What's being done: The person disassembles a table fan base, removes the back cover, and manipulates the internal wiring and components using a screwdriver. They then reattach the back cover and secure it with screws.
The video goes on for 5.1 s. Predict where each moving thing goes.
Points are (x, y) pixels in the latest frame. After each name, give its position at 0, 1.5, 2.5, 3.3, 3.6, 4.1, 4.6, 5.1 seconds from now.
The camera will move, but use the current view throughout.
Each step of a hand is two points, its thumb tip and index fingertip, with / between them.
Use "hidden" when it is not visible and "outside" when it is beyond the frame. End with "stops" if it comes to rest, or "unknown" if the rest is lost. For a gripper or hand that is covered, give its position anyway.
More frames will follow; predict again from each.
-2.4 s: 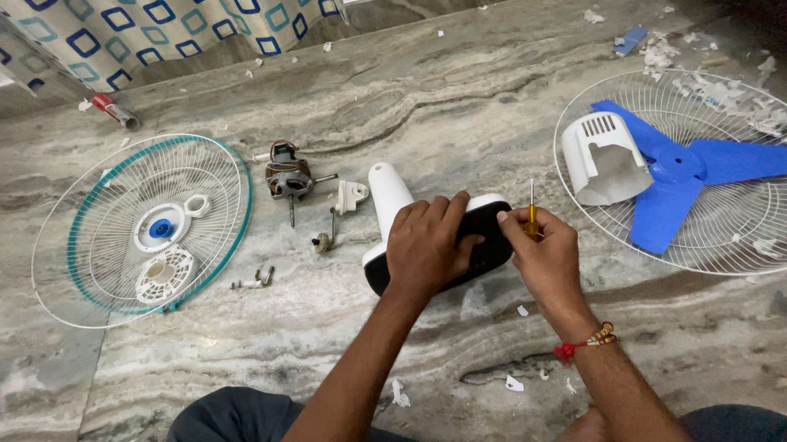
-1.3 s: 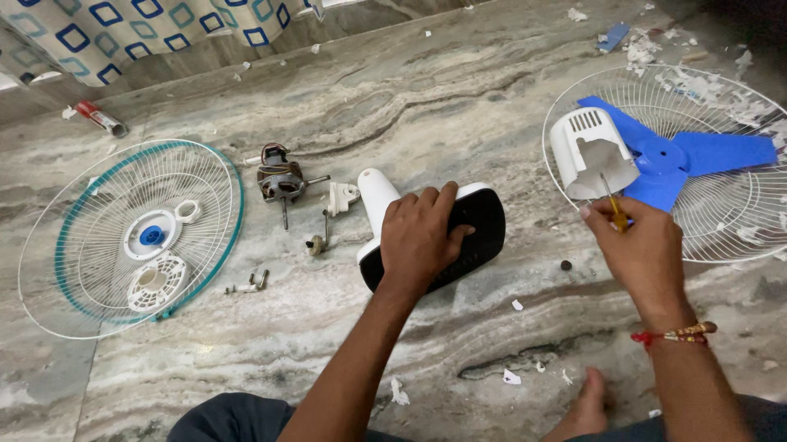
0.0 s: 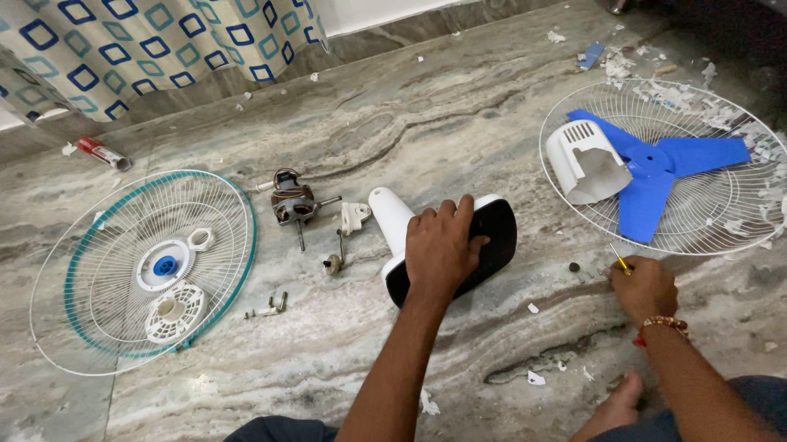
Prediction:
white fan base housing: (398, 231) (399, 229) (405, 236) (414, 242) (417, 242) (482, 241) (432, 250) (407, 234)
black vented base cover: (473, 252) (474, 252) (475, 254) (475, 253) (474, 259) (474, 266) (455, 269) (438, 261)
yellow screwdriver: (623, 264) (614, 266) (560, 289) (574, 309) (574, 309) hidden hidden hidden
left hand: (484, 244)/(465, 204) (483, 241)/(466, 203) (484, 241)/(469, 200) (487, 244)/(466, 205) (484, 249)/(466, 209) (479, 251)/(442, 197) (405, 301)/(379, 266) (382, 281)/(358, 265)
right hand: (605, 270)/(613, 271) (600, 271)/(604, 268) (558, 299)/(564, 291) (543, 256)/(552, 244) (518, 244)/(541, 200) (507, 252)/(517, 199) (497, 258)/(513, 203) (488, 262)/(502, 208)

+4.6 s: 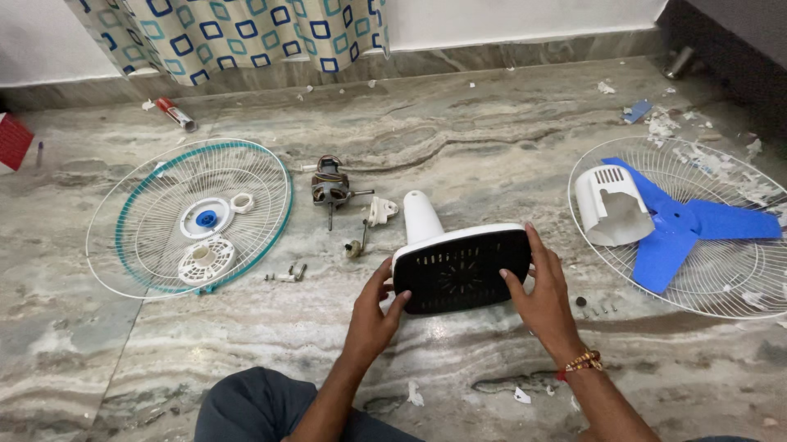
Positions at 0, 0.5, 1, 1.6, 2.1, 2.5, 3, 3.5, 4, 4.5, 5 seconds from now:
white fan base housing: (440, 236) (437, 227) (435, 218) (438, 213) (439, 213) (446, 206) (450, 203) (461, 230) stops
black vented base cover: (461, 273) (446, 262) (444, 252) (447, 249) (447, 250) (453, 243) (457, 239) (462, 245) (465, 261) (467, 272) (459, 285)
left hand: (408, 293)/(391, 255) (391, 271)/(372, 251) (390, 258)/(372, 241) (395, 260)/(379, 246) (393, 258)/(380, 248) (408, 267)/(385, 233) (417, 275)/(390, 235) (419, 278)/(396, 241) (404, 271)/(392, 262) (401, 283)/(394, 277) (392, 292)/(383, 280)
right hand: (503, 272)/(528, 222) (493, 272)/(516, 224) (498, 268)/(527, 225) (491, 273)/(519, 231) (490, 277)/(519, 232) (497, 272)/(526, 226) (502, 274)/(529, 227) (504, 271)/(534, 234) (527, 265)/(537, 253) (534, 274)/(539, 266) (528, 291)/(528, 284)

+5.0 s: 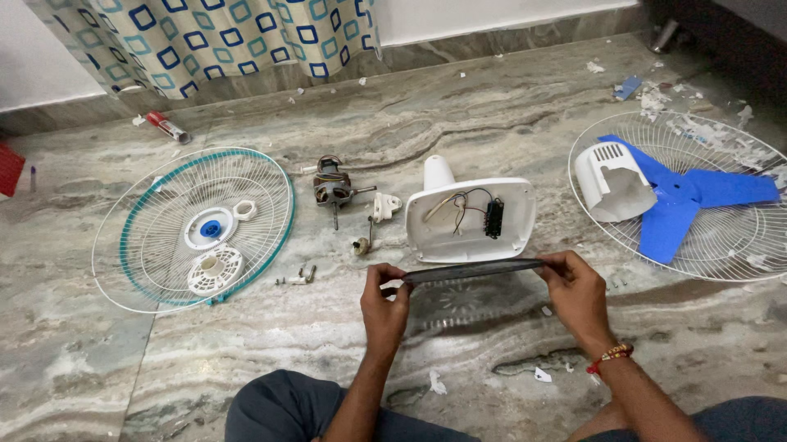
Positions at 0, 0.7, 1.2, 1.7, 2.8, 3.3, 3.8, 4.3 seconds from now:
black vented base cover: (473, 270) (475, 270) (472, 280) (474, 304) (477, 312) (473, 315) (481, 312) (482, 308)
left hand: (408, 283)/(398, 272) (407, 279)/(406, 261) (398, 277)/(390, 260) (409, 286)/(401, 273) (410, 294)/(402, 281) (411, 300)/(400, 282) (419, 297)/(410, 281) (403, 287)/(398, 280)
right hand: (541, 270)/(541, 263) (548, 271)/(543, 262) (544, 278)/(540, 269) (538, 282)/(538, 276) (520, 296)/(534, 286) (514, 299)/(533, 286) (524, 295)/(539, 285) (531, 290)/(542, 280)

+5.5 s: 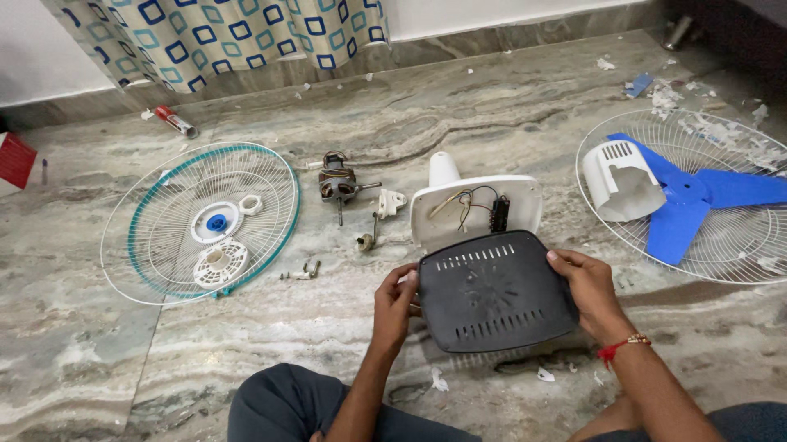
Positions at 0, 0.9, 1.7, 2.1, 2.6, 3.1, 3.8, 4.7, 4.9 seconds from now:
black vented base cover: (496, 291) (495, 272) (618, 217) (709, 190) (766, 250) (744, 236) stops
yellow screwdriver: hidden (583, 307) (583, 307) (583, 307) (583, 307) (583, 307) (583, 307) (574, 290) (574, 291)
left hand: (413, 275)/(419, 267) (412, 275)/(415, 264) (387, 265)/(399, 253) (386, 263)/(395, 251) (389, 260)/(398, 252) (390, 260)/(397, 252) (398, 261)/(399, 254) (405, 255)/(406, 250) (405, 255)/(406, 251)
right hand: (550, 256)/(546, 254) (566, 257)/(558, 253) (718, 234)/(703, 233) (775, 251)/(772, 237) (763, 276)/(768, 261) (753, 270)/(748, 281) (628, 240)/(626, 235) (570, 292)/(575, 271) (575, 298)/(579, 290)

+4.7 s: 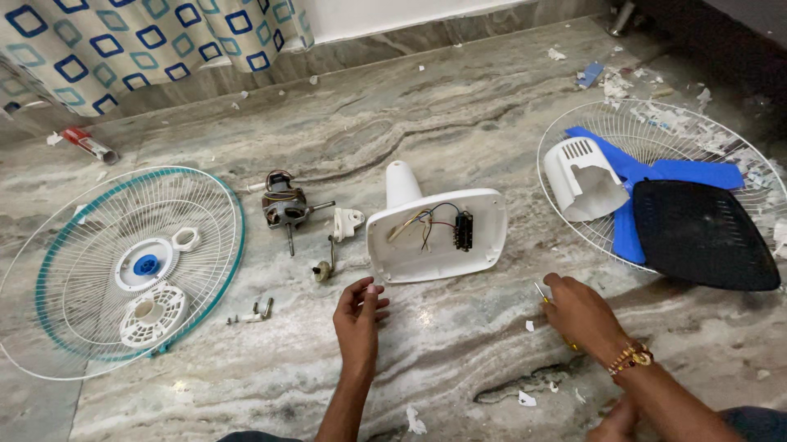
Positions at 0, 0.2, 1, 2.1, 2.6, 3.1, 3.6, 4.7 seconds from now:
yellow screwdriver: (550, 307) (550, 306) (518, 302) (565, 259) (559, 257) (531, 273) (544, 268) (527, 282)
left hand: (371, 288)/(373, 280) (371, 288)/(373, 280) (387, 302)/(381, 290) (447, 292)/(446, 282) (468, 302)/(470, 286) (457, 329)/(478, 304) (408, 278)/(419, 256) (443, 315)/(443, 299)
right hand: (545, 305)/(548, 282) (551, 310)/(554, 301) (503, 277)/(493, 285) (531, 256)/(520, 261) (531, 257)/(514, 261) (503, 272)/(493, 286) (516, 264)/(504, 274) (504, 281)/(495, 268)

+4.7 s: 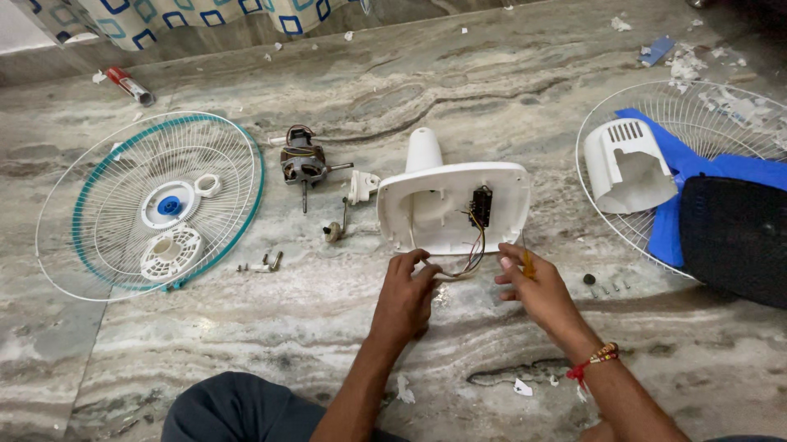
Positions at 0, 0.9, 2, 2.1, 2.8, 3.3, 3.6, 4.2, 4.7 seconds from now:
yellow screwdriver: (528, 263) (527, 251) (519, 236) (520, 237) (522, 239) (566, 232) (563, 231) (537, 241) (531, 242)
left hand: (437, 285)/(439, 269) (435, 276)/(437, 265) (422, 277)/(430, 265) (424, 274)/(431, 265) (429, 272)/(430, 262) (413, 259)/(411, 234) (424, 266)/(417, 231) (415, 253)/(411, 239) (401, 246)/(371, 218)
right hand: (506, 261)/(500, 247) (496, 251)/(490, 242) (489, 239)/(489, 243) (489, 238)/(488, 243) (494, 236)/(490, 239) (534, 224)/(528, 220) (536, 226)/(529, 223) (515, 235)/(517, 220) (509, 251)/(508, 232)

